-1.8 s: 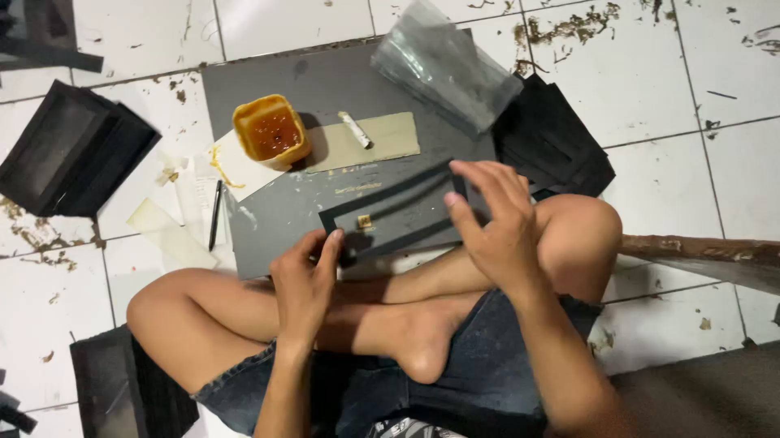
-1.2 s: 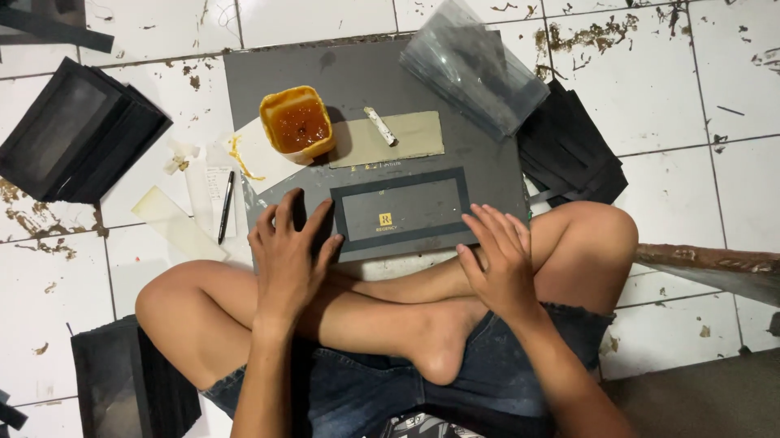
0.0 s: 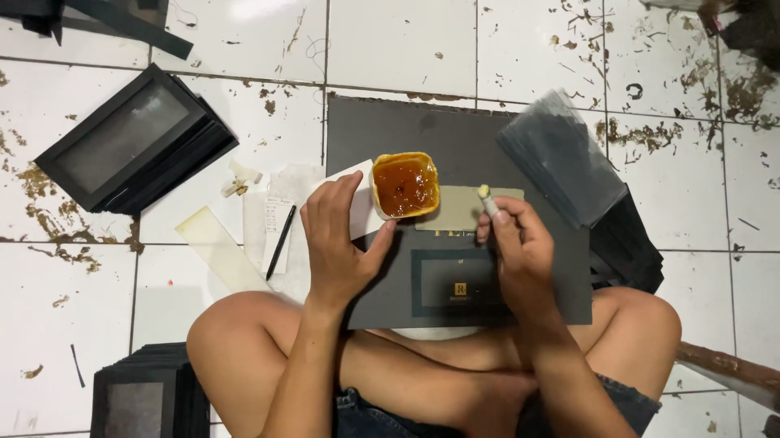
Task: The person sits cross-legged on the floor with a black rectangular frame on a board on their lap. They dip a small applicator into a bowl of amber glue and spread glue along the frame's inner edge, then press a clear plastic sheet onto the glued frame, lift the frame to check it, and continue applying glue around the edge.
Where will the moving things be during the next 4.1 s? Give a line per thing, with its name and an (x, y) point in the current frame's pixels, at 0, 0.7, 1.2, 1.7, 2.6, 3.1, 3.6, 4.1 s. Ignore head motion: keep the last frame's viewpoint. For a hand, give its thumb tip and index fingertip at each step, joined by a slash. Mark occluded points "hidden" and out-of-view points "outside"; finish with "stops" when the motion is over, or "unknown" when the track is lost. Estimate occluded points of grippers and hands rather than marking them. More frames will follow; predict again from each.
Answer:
small white glue applicator: (490, 204) (455, 227) (404, 187) (430, 183) (567, 269) (561, 249) (526, 245) (465, 244)
left hand: (397, 219)/(361, 173) (390, 221)/(383, 201) (371, 210)/(359, 187) (358, 205)/(354, 190) (407, 264)/(404, 243) (419, 288)/(418, 250) (420, 287)/(419, 246) (415, 285)/(414, 244)
right hand: (502, 213)/(491, 202) (472, 230)/(468, 218) (404, 191)/(402, 178) (447, 172)/(442, 176) (587, 257)/(579, 263) (571, 236)/(568, 242) (533, 231)/(533, 240) (473, 231)/(476, 240)

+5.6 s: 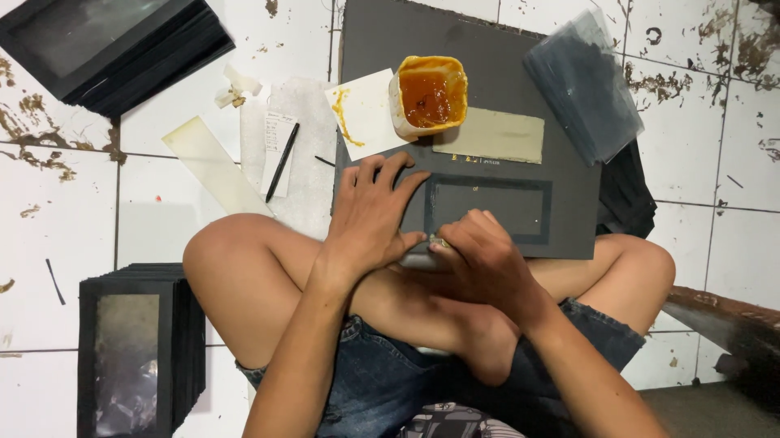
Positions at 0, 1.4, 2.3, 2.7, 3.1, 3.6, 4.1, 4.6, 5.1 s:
small white glue applicator: (442, 242) (460, 159) (552, 246) (514, 245) (471, 242) (456, 244) (563, 248) (585, 182) (431, 96)
right hand: (430, 245)/(437, 239) (469, 147)/(473, 146) (562, 238)/(560, 242) (522, 235)/(523, 241) (474, 233)/(478, 237) (461, 238)/(466, 240) (570, 241)/(573, 249) (597, 191)/(603, 180) (427, 93)/(430, 88)

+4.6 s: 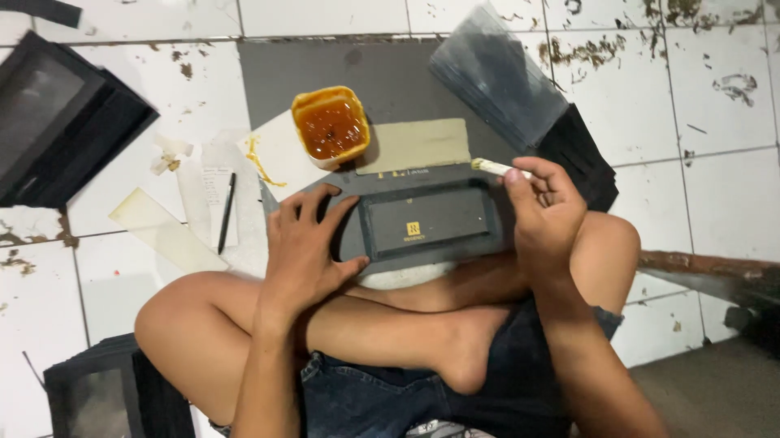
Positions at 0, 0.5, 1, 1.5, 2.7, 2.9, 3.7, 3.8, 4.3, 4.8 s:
small white glue applicator: (498, 168) (321, 123) (355, 130) (344, 127) (493, 180) (490, 188) (491, 198) (489, 196) (487, 224) (510, 234)
left hand: (367, 265)/(357, 200) (366, 262)/(356, 198) (364, 263)/(357, 197) (365, 261)/(356, 199) (363, 263)/(355, 198) (364, 261)/(354, 196) (472, 177)/(463, 173) (474, 181)/(468, 172) (463, 173)/(462, 171) (427, 183)/(442, 170)
right hand: (510, 175)/(516, 162) (317, 121)/(318, 116) (362, 121)/(364, 117) (349, 111)/(353, 110) (493, 168)/(496, 173) (488, 177)/(492, 183) (490, 190)/(494, 192) (490, 187)/(494, 191) (488, 221)/(492, 222) (522, 222)/(521, 226)

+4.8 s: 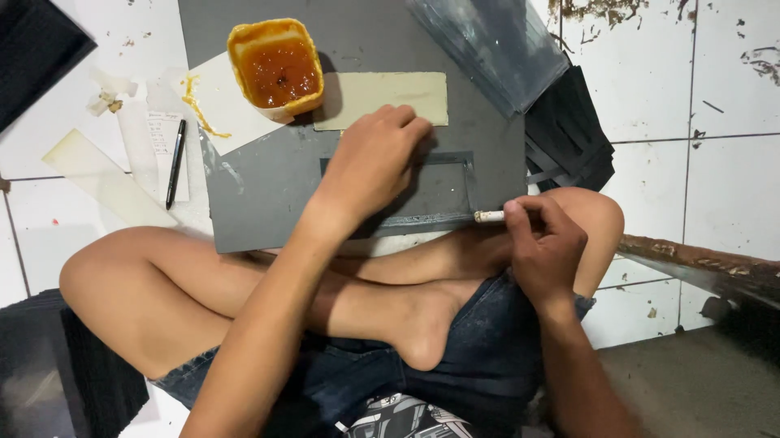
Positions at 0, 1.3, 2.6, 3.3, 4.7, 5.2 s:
small white glue applicator: (495, 217) (487, 161) (472, 158) (409, 86) (375, 63) (375, 63)
clear plastic sheet: hidden hidden hidden hidden (538, 16) (564, 213)
left hand: (405, 150)/(423, 136) (332, 231)/(324, 184) (331, 230)/(320, 187) (326, 220)/(322, 192) (544, 98)/(574, 54) (522, 186)/(524, 149)
right hand: (510, 204)/(509, 209) (487, 156)/(493, 157) (471, 165)/(468, 159) (413, 103)/(420, 91) (555, 106)/(555, 93) (646, 193)/(648, 126)

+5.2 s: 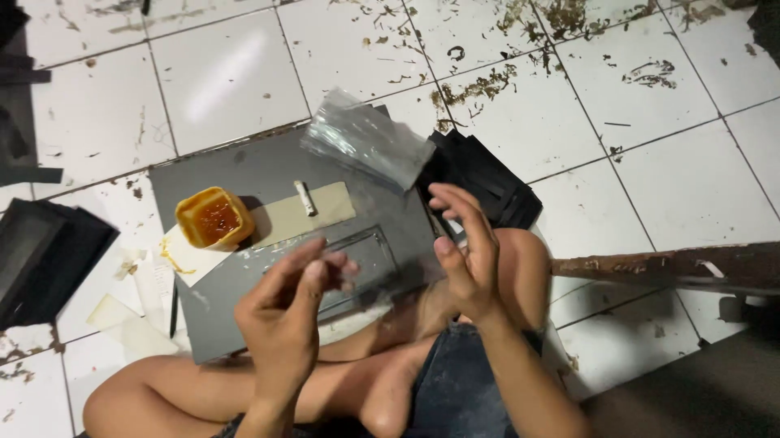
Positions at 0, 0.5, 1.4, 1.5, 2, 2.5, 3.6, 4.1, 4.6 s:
clear plastic sheet: (372, 277) (301, 433) outside outside outside (290, 426) (291, 412) (273, 393) (90, 357)
clear plastic sheet: hidden hidden hidden hidden hidden hidden hidden (317, 360) (403, 223)
left hand: (320, 269)/(322, 242) (262, 375)/(276, 342) (273, 382)/(296, 351) (270, 377)/(291, 349) (274, 379)/(283, 332) (274, 373)/(296, 332) (280, 397)/(289, 406) (192, 374)/(213, 383) (90, 409)/(105, 414)
right hand: (441, 243)/(435, 193) (328, 395)/(319, 373) (293, 408)/(285, 375) outside/(273, 393) (264, 423)/(264, 382) (280, 397)/(278, 361) (303, 395)/(309, 368) (360, 349)/(358, 313) (445, 234)/(433, 207)

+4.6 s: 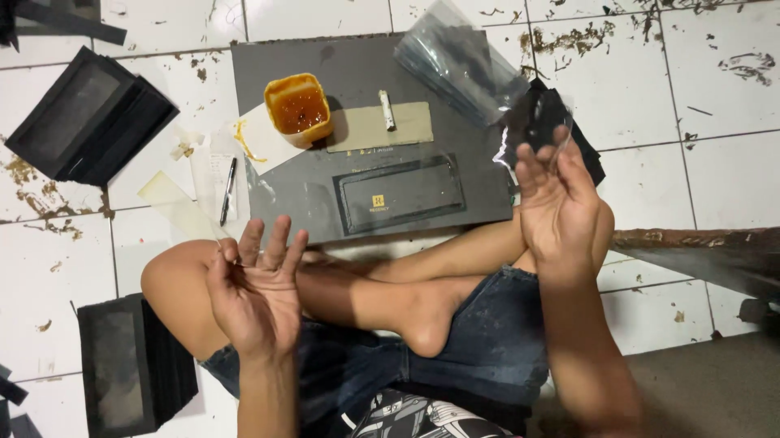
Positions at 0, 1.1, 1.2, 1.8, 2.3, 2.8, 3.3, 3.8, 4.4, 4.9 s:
clear plastic sheet: (219, 207) (398, 242) (404, 242) (429, 187) (423, 185) (422, 186) (401, 185) (399, 185) (398, 188) (390, 187)
clear plastic sheet: (534, 136) (463, 65) (463, 65) hidden hidden hidden hidden hidden hidden hidden
left hand: (214, 254)/(229, 261) (302, 256)/(340, 225) (356, 250)/(358, 226) (356, 194)/(355, 173) (356, 195)/(353, 175) (353, 195)/(352, 176) (356, 195)/(354, 175) (345, 199)/(340, 184) (322, 209)/(322, 192) (326, 174)/(323, 169)
right hand: (567, 159)/(561, 130) (461, 237)/(452, 224) (460, 233)/(451, 222) (510, 158)/(507, 152) (491, 158)/(488, 153) (489, 160)/(487, 155) (457, 175)/(451, 161) (455, 180)/(451, 162) (454, 182)/(450, 164) (446, 176)/(445, 169)

